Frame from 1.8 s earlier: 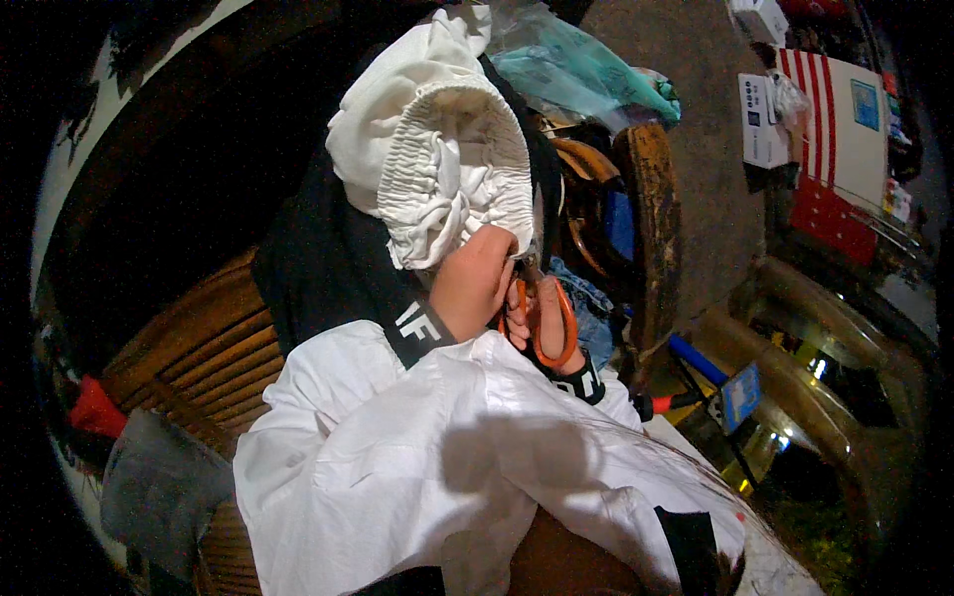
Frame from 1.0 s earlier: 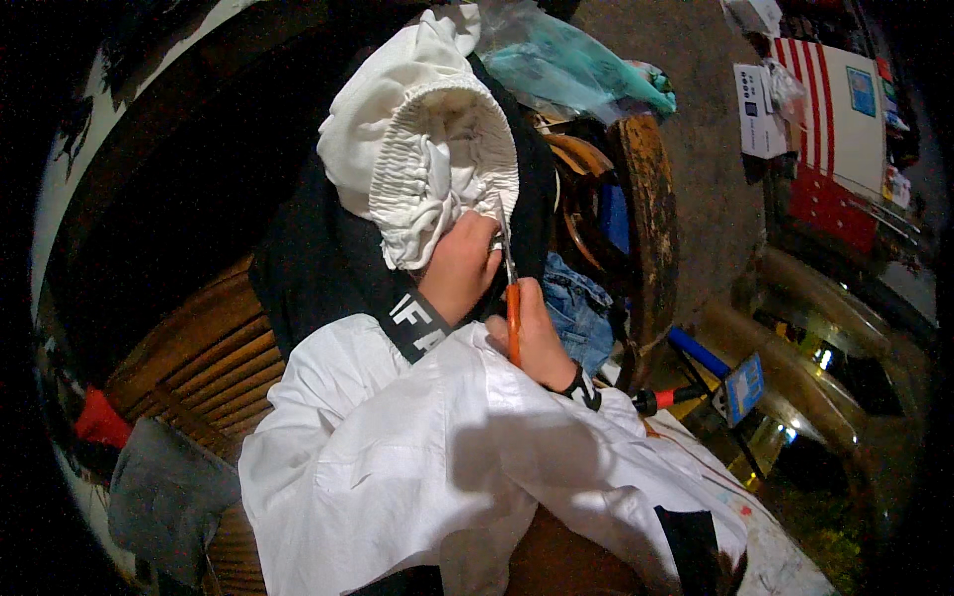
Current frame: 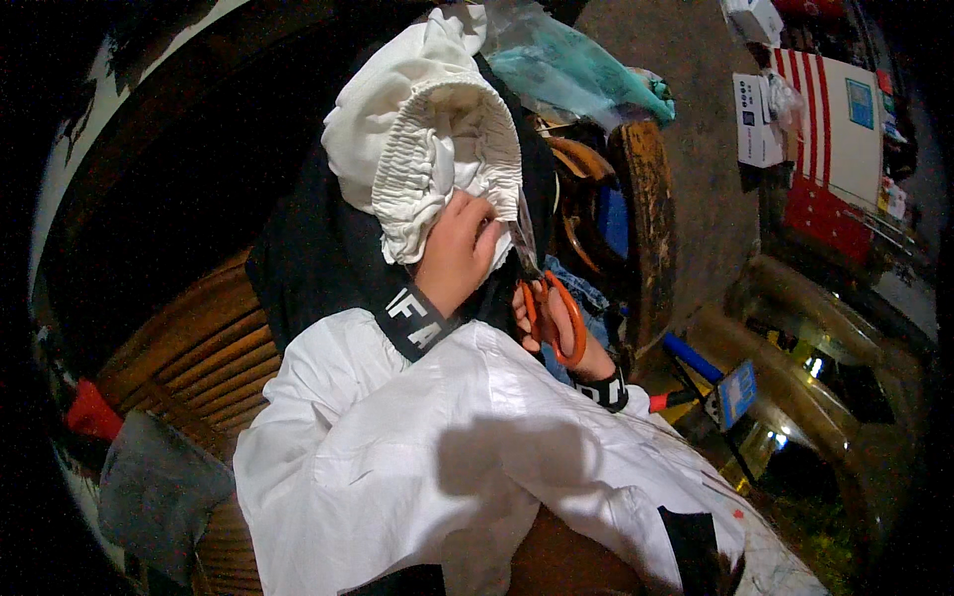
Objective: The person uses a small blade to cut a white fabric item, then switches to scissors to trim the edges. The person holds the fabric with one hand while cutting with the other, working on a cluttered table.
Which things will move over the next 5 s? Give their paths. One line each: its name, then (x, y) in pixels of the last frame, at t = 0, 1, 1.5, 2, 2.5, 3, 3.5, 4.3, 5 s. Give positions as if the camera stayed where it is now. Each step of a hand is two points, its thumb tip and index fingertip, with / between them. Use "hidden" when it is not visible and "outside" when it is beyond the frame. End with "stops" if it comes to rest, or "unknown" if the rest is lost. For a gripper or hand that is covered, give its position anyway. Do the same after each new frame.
left hand: (496, 226)/(488, 215) (502, 223)/(496, 213) (502, 236)/(499, 218) (508, 274)/(514, 257) (504, 285)/(516, 265) (510, 244)/(510, 211) (510, 276)/(507, 266) (506, 243)/(501, 238) (515, 275)/(511, 264)
right hand: (547, 284)/(519, 300) (560, 307)/(521, 319) (548, 314)/(513, 316) (530, 304)/(519, 289) (529, 290)/(523, 303) (526, 302)/(524, 317) (524, 298)/(519, 301) (525, 318)/(515, 317) (531, 292)/(518, 310)

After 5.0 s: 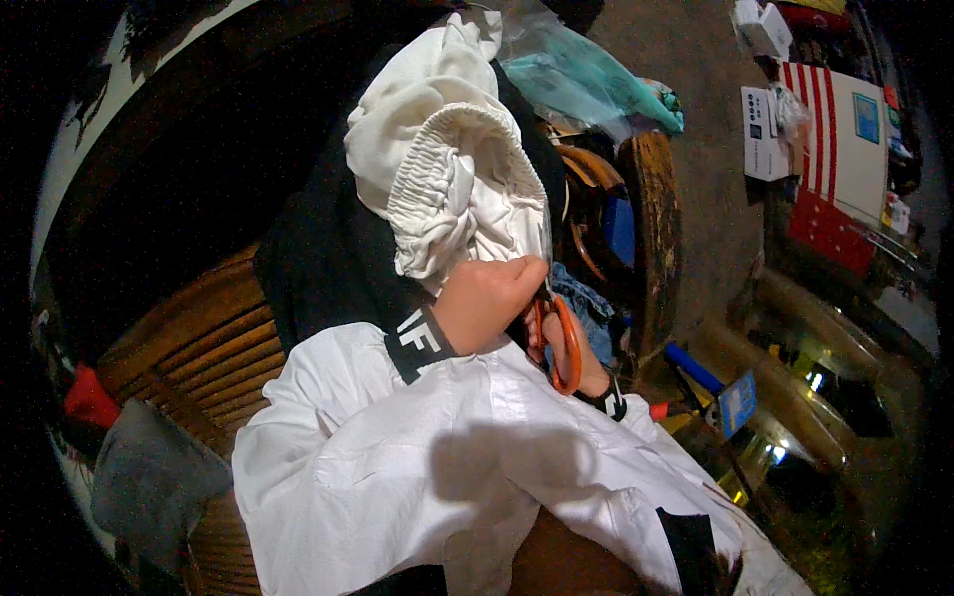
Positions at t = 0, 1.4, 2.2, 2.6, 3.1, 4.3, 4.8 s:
white garment with elastic waistband: (447, 158) (448, 155) (451, 158) (457, 164) (435, 151) (422, 129) (426, 130)
orange-handled scissors: (552, 305) (561, 321) (557, 293) (562, 299) (551, 341) (523, 290) (540, 287)
left hand: (527, 290)/(523, 280) (526, 276)/(519, 269) (529, 295)/(524, 282) (427, 246)/(400, 204) outside (458, 243)/(454, 232) (519, 273)/(506, 230)
right hand: (541, 307)/(527, 324) (541, 345)/(536, 332) (544, 300)/(544, 317) (544, 313)/(544, 326) (534, 359)/(534, 357) (519, 297)/(516, 320) (537, 296)/(528, 321)

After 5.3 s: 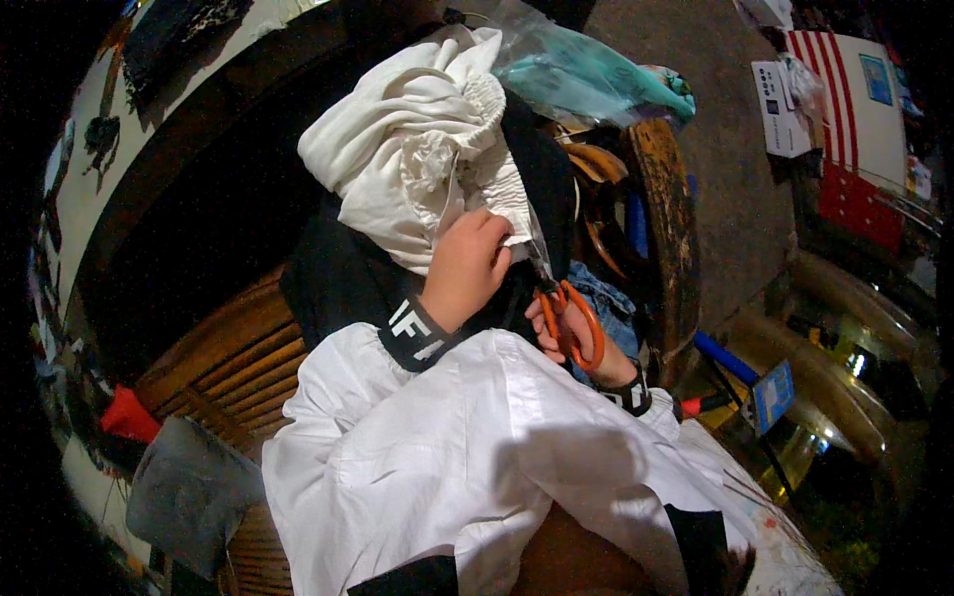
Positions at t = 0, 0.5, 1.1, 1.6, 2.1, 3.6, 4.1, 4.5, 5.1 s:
orange-handled scissors: (555, 292) (550, 299) (550, 288) (549, 288) (542, 291) stops
left hand: (507, 252)/(505, 234) (514, 249)/(507, 230) (523, 273)/(522, 264) (521, 267)/(506, 258) (516, 269)/(507, 258) (509, 284)/(506, 267) (504, 300)/(501, 284) (504, 244)/(501, 228) (504, 284)/(514, 261)
right hand: (560, 301)/(532, 316) (547, 317)/(525, 314) (537, 299)/(531, 306) (535, 291)/(540, 314) (530, 301)/(530, 311) (528, 290)/(521, 306) (531, 277)/(528, 308) (531, 293)/(527, 312) (531, 293)/(524, 307)

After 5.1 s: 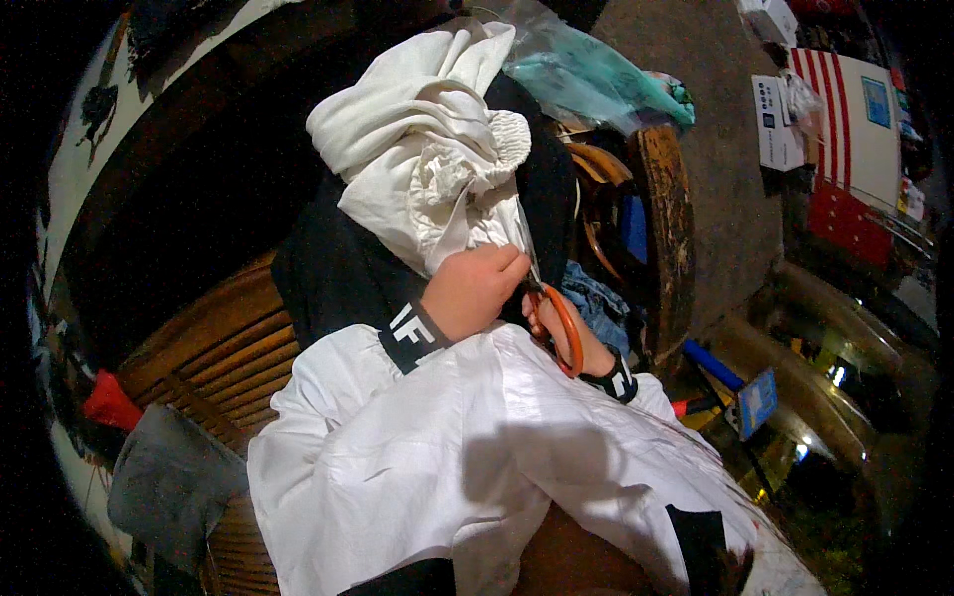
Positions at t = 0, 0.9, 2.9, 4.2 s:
white garment with elastic waistband: (425, 153) (423, 156) (427, 150) (441, 135)
left hand: (507, 290)/(518, 268) (519, 247)/(500, 235) (513, 296)/(513, 278) (506, 246)/(503, 222)
right hand: (533, 301)/(524, 312) (532, 312)/(541, 315) (545, 282)/(525, 316) (528, 290)/(518, 319)

